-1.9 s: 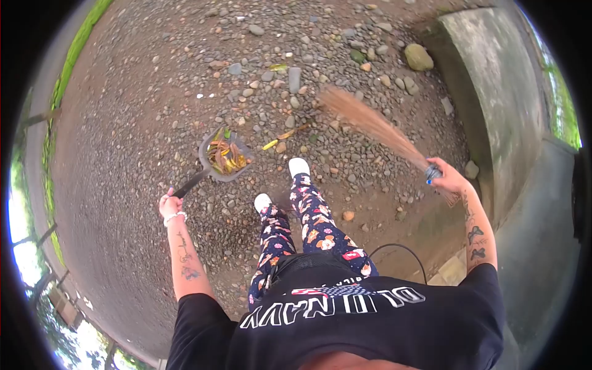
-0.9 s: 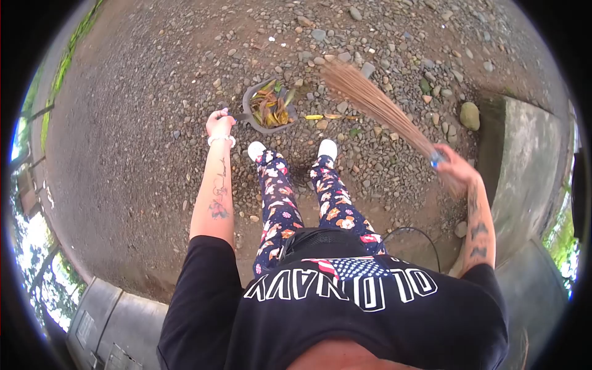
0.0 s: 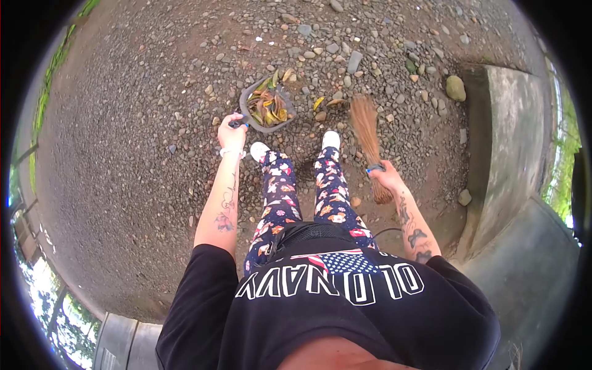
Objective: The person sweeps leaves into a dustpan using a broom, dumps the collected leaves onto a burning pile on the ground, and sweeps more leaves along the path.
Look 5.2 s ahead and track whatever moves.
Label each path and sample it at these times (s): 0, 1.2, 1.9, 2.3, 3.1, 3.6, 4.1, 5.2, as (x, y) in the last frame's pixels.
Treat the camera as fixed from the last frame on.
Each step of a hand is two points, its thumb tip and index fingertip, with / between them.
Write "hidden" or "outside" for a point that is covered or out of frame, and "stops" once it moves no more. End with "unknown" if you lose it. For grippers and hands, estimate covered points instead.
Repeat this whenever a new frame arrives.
brown stick broom: (370, 146) (261, 91) (240, 54) (248, 44) (218, 86) (212, 61) (223, 76) (221, 73)
gray long-handled dustpan: (266, 106) (187, 98) (175, 79) (173, 83) (163, 99) (160, 100) (164, 94) (157, 112)
pile of yellow and brown leaves: (268, 105) (188, 96) (177, 78) (174, 82) (163, 98) (161, 97) (165, 92) (159, 108)
left hand: (244, 127)/(240, 117) (164, 108)/(160, 103) (168, 95)/(167, 90) (169, 97)/(168, 92) (156, 121)/(153, 117) (161, 108)/(156, 108) (161, 113)/(157, 113) (153, 130)/(150, 130)
right hand: (371, 174)/(381, 161) (267, 106)/(276, 107) (256, 63)/(267, 56) (269, 59)/(278, 49) (244, 93)/(255, 84) (236, 53)/(245, 49) (243, 89)/(252, 73) (237, 92)/(249, 75)

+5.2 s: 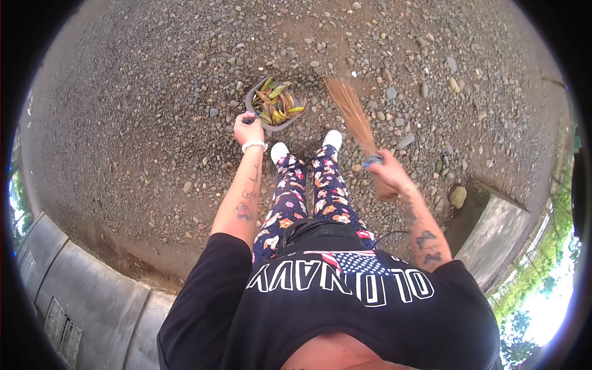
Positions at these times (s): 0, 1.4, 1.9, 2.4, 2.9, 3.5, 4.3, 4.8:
brown stick broom: (361, 133) (476, 196) (515, 140) (530, 133) (543, 130) (542, 131) (545, 123) (545, 121)
gray long-handled dustpan: (272, 105) (512, 47) hidden (551, 86) (549, 102) (543, 114) stops
pile of yellow and brown leaves: (276, 103) (514, 49) hidden (551, 88) (549, 104) (543, 114) stops
left hand: (256, 119)/(252, 115) outside unknown
right hand: (370, 167)/(378, 153) (466, 208)/(464, 204) (511, 147)/(506, 152) (531, 140)/(527, 143) (545, 131)/(542, 137) (548, 142)/(546, 144) (551, 131)/(547, 133) (550, 128)/(546, 129)

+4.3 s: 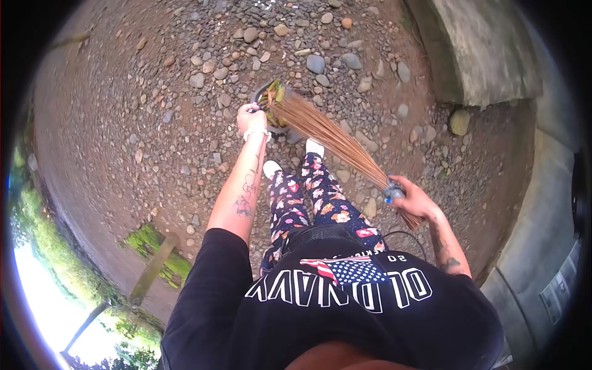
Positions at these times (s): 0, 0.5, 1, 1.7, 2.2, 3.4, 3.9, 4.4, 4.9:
brown stick broom: (344, 150) (337, 145) (333, 144) (344, 149) (329, 162) (380, 108) (215, 144) (170, 36) outside
gray long-handled dustpan: (276, 107) (271, 107) (268, 109) (263, 117) (248, 117) (196, 107) (68, 108) (51, 103) hidden
pile of yellow and brown leaves: (275, 100) (270, 100) (268, 107) (261, 117) (249, 113) (196, 104) (67, 105) (51, 102) hidden
left hand: (257, 112)/(256, 108) (257, 113)/(256, 108) (249, 119)/(249, 115) (244, 131)/(241, 125) (243, 128)/(242, 125) (157, 178)/(148, 173) (70, 182)/(65, 180) (52, 168)/(51, 167) (44, 116)/(43, 115)
right hand: (392, 202)/(392, 177) (379, 193)/(377, 172) (364, 183)/(365, 166) (368, 188)/(373, 169) (367, 204)/(365, 185) (388, 137)/(393, 130) (207, 131)/(212, 135) (162, 18)/(169, 24) outside

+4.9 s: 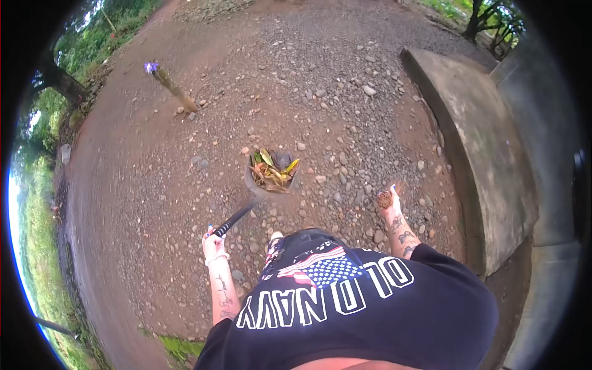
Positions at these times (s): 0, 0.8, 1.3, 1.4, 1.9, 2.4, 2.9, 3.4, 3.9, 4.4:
brown stick broom: (386, 199) (381, 91) (377, 68) (380, 61) (357, 61) (342, 65) (286, 72) (256, 72) (243, 81) (241, 76)
gray long-handled dustpan: (272, 175) (281, 77) (284, 68) (283, 70) (277, 72) (258, 81) (223, 99) (210, 101) (206, 103) (204, 104)
pile of yellow and brown leaves: (272, 172) (282, 76) (286, 67) (284, 69) (278, 72) (259, 80) (223, 98) (210, 101) (206, 103) (204, 103)
left hand: (217, 239)/(209, 232) (234, 97)/(228, 98) (255, 77)/(250, 78) (254, 78)/(249, 80) (256, 79)/(252, 79) (238, 94)/(231, 98) (194, 119)/(190, 121) (189, 108)/(188, 107) (189, 111)/(188, 109) (188, 114)/(187, 112)
right hand: (390, 187)/(386, 190) (380, 99)/(384, 101) (393, 72)/(392, 72) (397, 66)/(396, 65) (384, 60)/(379, 59) (363, 61)/(360, 64) (287, 73)/(292, 78) (260, 73)/(265, 73) (251, 72)/(255, 79) (243, 73)/(250, 77)

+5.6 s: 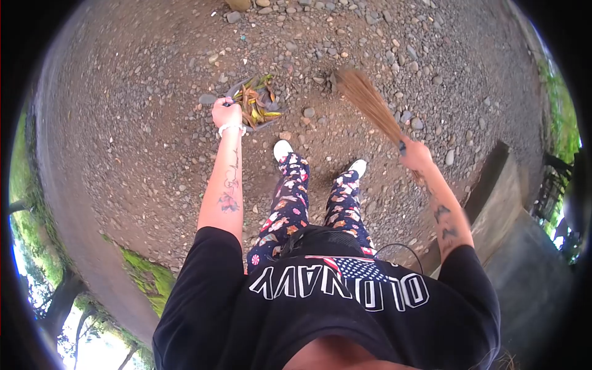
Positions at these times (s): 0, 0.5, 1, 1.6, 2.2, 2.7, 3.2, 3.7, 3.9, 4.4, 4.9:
brown stick broom: (381, 118) (382, 123) (355, 144) (336, 104) (293, 138) (287, 145) (94, 97) hidden hidden hidden hidden
gray long-handled dustpan: (253, 104) (247, 105) (243, 107) (245, 107) (243, 107) (229, 119) (69, 145) hidden hidden hidden hidden
pile of yellow and brown leaves: (256, 103) (250, 104) (247, 105) (248, 104) (245, 106) (231, 115) (68, 140) hidden hidden hidden hidden
left hand: (232, 108)/(231, 102) (224, 109)/(223, 104) (216, 122)/(215, 117) (221, 113)/(215, 107) (223, 123)/(222, 123) (197, 163)/(205, 162) (78, 194)/(83, 187) (32, 145)/(35, 140) unknown
right hand: (405, 159)/(404, 137) (410, 165)/(409, 142) (390, 180)/(387, 157) (370, 125)/(367, 113) (307, 164)/(313, 149) (312, 177)/(310, 155) (137, 82)/(140, 55) unknown

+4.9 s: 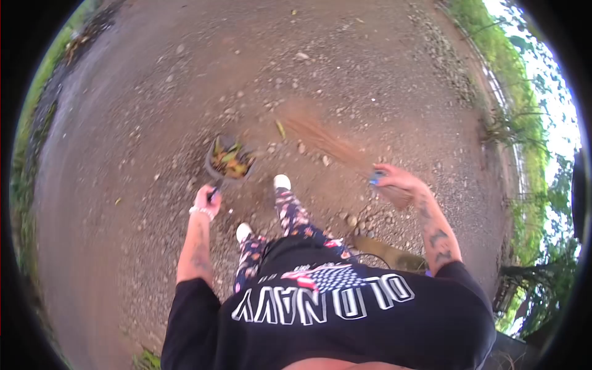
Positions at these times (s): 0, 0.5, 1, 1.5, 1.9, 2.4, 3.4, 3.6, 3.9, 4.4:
brown stick broom: (347, 155) (307, 125) (286, 152) (286, 146) (288, 146) (367, 95) (431, 55) (436, 53) (441, 49) (437, 35)
gray long-handled dustpan: (228, 161) (234, 150) (230, 148) (230, 151) (227, 153) (254, 110) (367, 5) (380, 2) (381, 2) (368, 13)
pile of yellow and brown leaves: (230, 160) (235, 149) (230, 148) (231, 149) (227, 151) (255, 108) (368, 4) (380, 2) (381, 2) (367, 12)
left hand: (211, 186)/(211, 191) (216, 159)/(218, 163) (217, 162)/(218, 166) (215, 164)/(216, 167) (219, 161)/(220, 164) (219, 132)/(217, 139) (355, 2)/(355, 5) outside outside (357, 3)/(357, 2)
right hand: (378, 184)/(373, 170) (339, 125)/(333, 124) (318, 157)/(312, 151) (301, 161)/(302, 153) (315, 153)/(312, 152) (396, 111)/(388, 111) (439, 63)/(437, 66) (442, 64)/(440, 66) (438, 52)/(438, 53) (439, 36)/(439, 39)

